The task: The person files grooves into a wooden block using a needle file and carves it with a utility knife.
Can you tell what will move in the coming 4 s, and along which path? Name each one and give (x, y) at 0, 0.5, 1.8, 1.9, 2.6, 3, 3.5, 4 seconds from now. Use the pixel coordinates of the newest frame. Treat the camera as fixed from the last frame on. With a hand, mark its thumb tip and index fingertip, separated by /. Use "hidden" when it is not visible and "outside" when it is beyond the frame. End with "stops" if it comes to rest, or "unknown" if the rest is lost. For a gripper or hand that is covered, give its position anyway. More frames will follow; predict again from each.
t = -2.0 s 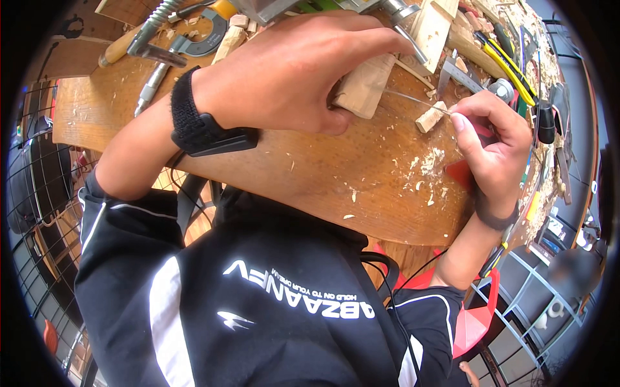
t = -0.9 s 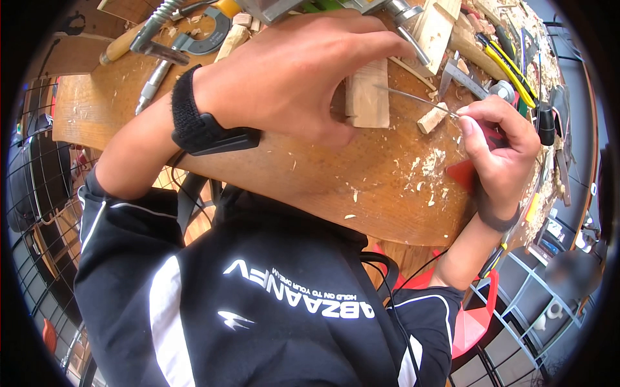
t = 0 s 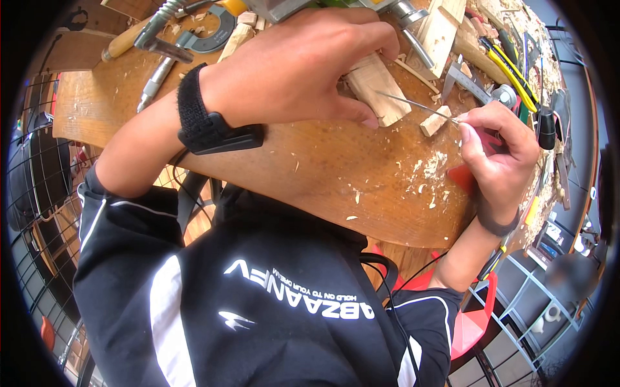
needle file with red handle: (441, 113) (440, 114) (454, 104) (454, 104) (441, 99) (449, 97) (456, 99) (453, 108)
left hand: (369, 124)/(393, 58) (361, 106)/(386, 55) (358, 93)/(378, 59) (357, 94)/(376, 58) (358, 96)/(374, 57) (358, 98)/(375, 59) (360, 101)/(383, 61) (352, 90)/(378, 56)

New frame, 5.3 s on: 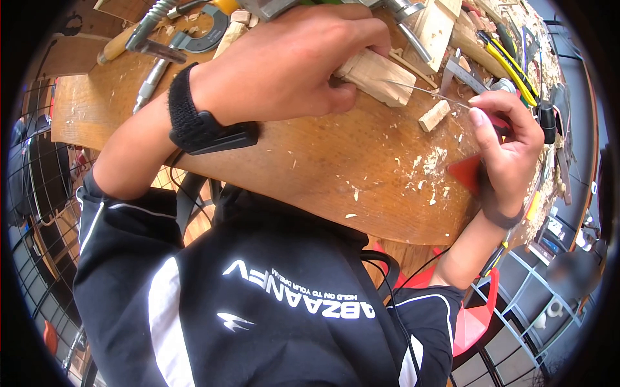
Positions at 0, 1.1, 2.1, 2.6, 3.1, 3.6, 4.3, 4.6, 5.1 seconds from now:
needle file with red handle: (449, 100) (450, 97) (452, 103) (440, 91) (443, 94) (446, 100) (450, 105) (447, 102) (447, 100)
right hand: (474, 113)/(477, 104) (474, 115)/(474, 107) (476, 117)/(473, 109) (469, 112)/(466, 100) (468, 115)/(464, 103) (473, 119)/(467, 107) (480, 124)/(471, 112) (479, 125)/(470, 113) (476, 121)/(467, 107)

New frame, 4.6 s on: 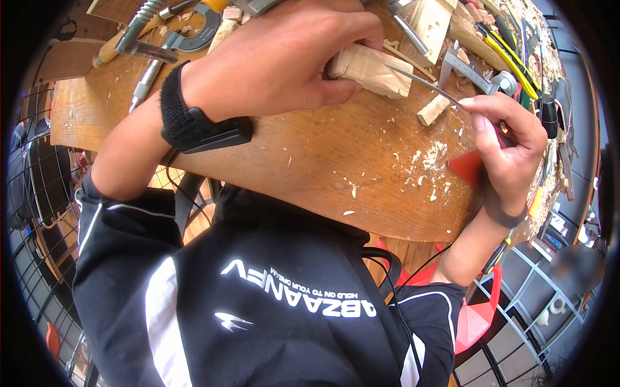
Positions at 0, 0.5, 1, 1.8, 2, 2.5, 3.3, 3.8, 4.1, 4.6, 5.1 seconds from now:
needle file with red handle: (446, 95) (446, 92) (444, 94) (434, 87) (429, 82) (438, 89) (434, 86) (432, 86) (427, 83) (440, 93) (438, 91)
right hand: (479, 118)/(470, 105) (477, 114)/(466, 99) (474, 112)/(465, 98) (466, 110)/(455, 93) (463, 107)/(450, 88) (470, 110)/(456, 92) (466, 108)/(453, 89) (463, 106)/(450, 87) (460, 107)/(443, 85) (474, 116)/(456, 95) (473, 115)/(457, 94)

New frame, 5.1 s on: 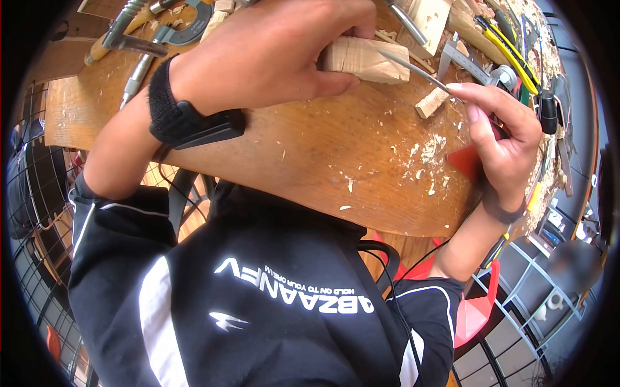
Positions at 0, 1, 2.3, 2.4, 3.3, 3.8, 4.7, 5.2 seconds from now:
light wooden block: (365, 60) (367, 60) (365, 61) (366, 62) (365, 62) (366, 62) (376, 61) (374, 75)
needle file with red handle: (437, 83) (428, 77) (437, 85) (431, 79) (433, 83) (445, 96) (448, 102) (450, 93)
left hand: (348, 85)/(365, 41) (346, 82)/(359, 41) (345, 84)/(361, 41) (344, 86)/(359, 41) (341, 82)/(354, 41) (342, 81)/(356, 37) (336, 52)/(381, 14) (339, 98)/(417, 35)
right hand: (473, 108)/(456, 86) (461, 103)/(445, 78) (469, 105)/(454, 84) (463, 102)/(449, 81) (468, 107)/(452, 87) (477, 116)/(464, 98) (474, 113)/(475, 108) (474, 108)/(475, 103)

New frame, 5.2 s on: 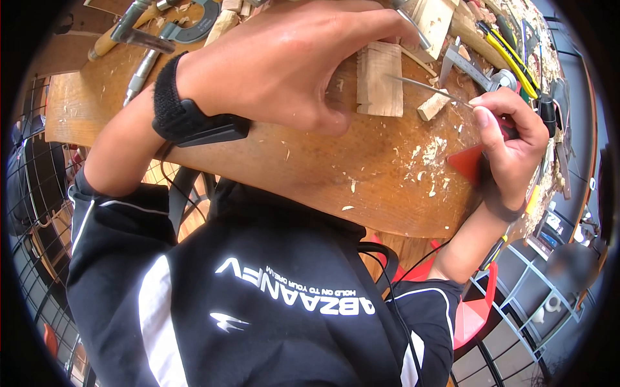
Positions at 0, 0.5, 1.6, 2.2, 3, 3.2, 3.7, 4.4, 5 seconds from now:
needle file with red handle: (451, 97) (450, 89) (441, 86) (463, 94) (452, 87) (444, 85) (461, 83) (449, 80) (463, 83)
left hand: (345, 99)/(422, 40) (364, 119)/(433, 31) (356, 116)/(434, 40) (357, 112)/(439, 37) (343, 90)/(421, 40) (342, 90)/(421, 43) (344, 91)/(423, 44) stops
right hand: (475, 112)/(476, 107) (473, 101)/(475, 94) (469, 100)/(470, 93) (483, 108)/(485, 107) (474, 101)/(477, 90) (469, 103)/(472, 95) (482, 97)/(483, 92) (474, 96)/(476, 92) (486, 97)/(489, 96)

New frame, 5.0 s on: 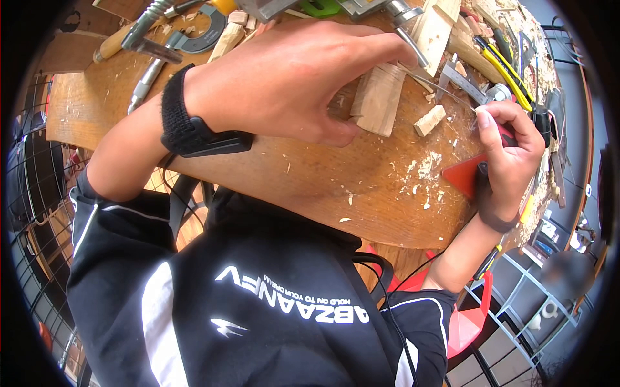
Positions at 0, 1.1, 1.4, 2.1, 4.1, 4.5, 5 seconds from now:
needle file with red handle: (458, 100) (458, 100) (450, 97) (447, 96) (434, 98) (455, 104) (446, 99)
right hand: (481, 113)/(483, 112) (479, 114)/(482, 112) (470, 114)/(472, 111) (466, 112)/(469, 105) (459, 116)/(462, 107) (476, 116)/(478, 112) (466, 112)/(469, 108)

